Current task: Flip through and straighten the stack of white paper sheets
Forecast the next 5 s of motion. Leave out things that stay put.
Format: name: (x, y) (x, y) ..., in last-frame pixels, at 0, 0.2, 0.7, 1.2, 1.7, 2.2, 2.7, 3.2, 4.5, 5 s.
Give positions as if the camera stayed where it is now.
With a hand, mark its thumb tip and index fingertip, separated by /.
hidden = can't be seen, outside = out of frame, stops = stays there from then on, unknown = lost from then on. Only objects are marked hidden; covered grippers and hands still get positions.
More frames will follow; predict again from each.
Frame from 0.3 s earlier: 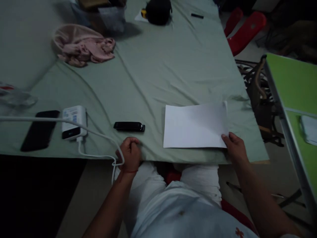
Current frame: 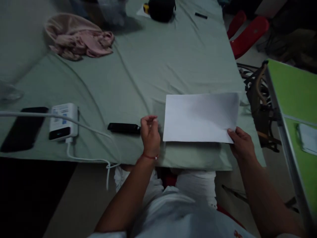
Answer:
stack of white paper sheets: (200, 118) (199, 112) (187, 104) (196, 92) (197, 97) (202, 93) (202, 93) (201, 98) (198, 109) (199, 110)
left hand: (154, 119)/(155, 119) (166, 102)/(166, 107) (168, 99)/(167, 99) (171, 98)/(170, 101) (172, 101)/(169, 108) (178, 104)/(170, 108) (176, 105)/(171, 104) (171, 108)/(166, 102) (174, 111)/(172, 104) (173, 106)/(170, 106)
right hand: (226, 129)/(227, 129) (223, 122)/(224, 123) (213, 107)/(213, 108) (217, 107)/(218, 106) (220, 105)/(219, 104) (222, 104)/(222, 104) (222, 104)/(223, 104) (220, 104)/(221, 104) (222, 112)/(224, 113) (223, 113)/(225, 113)

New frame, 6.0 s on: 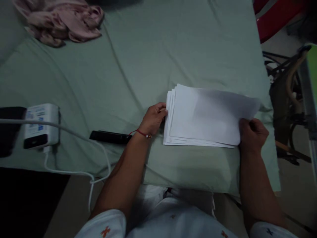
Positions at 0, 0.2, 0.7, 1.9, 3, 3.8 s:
left hand: (171, 112)/(172, 109) (169, 111)/(168, 103) (170, 111)/(167, 102) (171, 108)/(172, 108) stops

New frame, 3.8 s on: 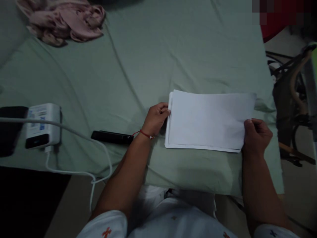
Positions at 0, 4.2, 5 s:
stack of white paper sheets: (209, 121) (212, 117) (201, 106)
left hand: (172, 112)/(173, 108) (180, 123)/(174, 111) (179, 114)/(174, 121)
right hand: (246, 121)/(247, 122) (228, 133)/(238, 129) (233, 121)/(239, 112)

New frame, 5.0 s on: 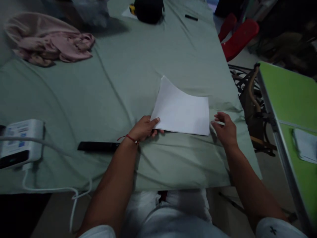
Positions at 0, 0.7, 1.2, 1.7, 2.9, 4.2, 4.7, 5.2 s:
stack of white paper sheets: (182, 111) (180, 111) (178, 110) (179, 110) (174, 107) (194, 120) (194, 115) (181, 119)
left hand: (164, 119)/(160, 126) (162, 119)/(158, 128) (166, 125)/(157, 129) (165, 126)/(156, 130) (154, 115)/(142, 121) (164, 126)/(162, 121) (165, 121)/(163, 114) (161, 123)/(161, 120)
right hand: (210, 122)/(214, 114) (194, 134)/(197, 132) (182, 134)/(187, 135) (183, 130)/(185, 129) (212, 123)/(203, 136) (208, 140)/(215, 133) (208, 127)/(212, 123) (204, 121)/(205, 122)

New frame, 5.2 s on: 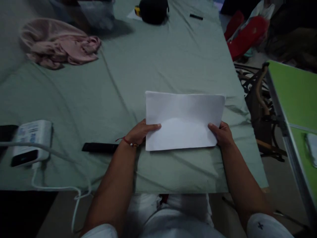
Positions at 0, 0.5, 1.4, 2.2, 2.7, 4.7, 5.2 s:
stack of white paper sheets: (183, 121) (185, 123) (182, 134) (181, 120) (193, 107) (184, 131) (188, 138)
left hand: (163, 125)/(164, 122) (162, 116)/(164, 122) (166, 127)/(165, 129) (162, 119)/(161, 119) (166, 115)/(164, 122) (164, 155)/(159, 148) (152, 159)/(150, 153)
right hand: (208, 124)/(209, 125) (208, 124)/(208, 124) (213, 119)/(211, 123) (205, 127)/(206, 131) (214, 120)/(217, 123) (218, 156)/(214, 157) (207, 160)/(211, 159)

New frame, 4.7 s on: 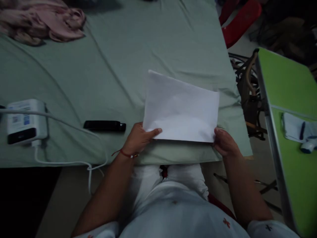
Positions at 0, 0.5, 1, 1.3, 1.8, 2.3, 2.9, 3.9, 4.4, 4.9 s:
stack of white paper sheets: (181, 109) (186, 115) (169, 110) (163, 108) (159, 106) (175, 111) (196, 96) (193, 87) (195, 83) (197, 84)
left hand: (165, 129)/(159, 125) (154, 132)/(151, 129) (105, 134)/(105, 131) (105, 139)/(104, 125) (114, 145)/(119, 123) (128, 135)/(131, 123) (174, 94)/(169, 101) (168, 98)/(166, 97) (170, 96)/(165, 99) unknown
right hand: (211, 129)/(207, 132) (202, 134)/(205, 134) (184, 128)/(189, 127) (178, 125)/(183, 125) (175, 122)/(180, 122) (195, 121)/(196, 121) (214, 110)/(213, 112) (216, 96)/(216, 103) (216, 96)/(216, 101) (216, 96)/(217, 100)

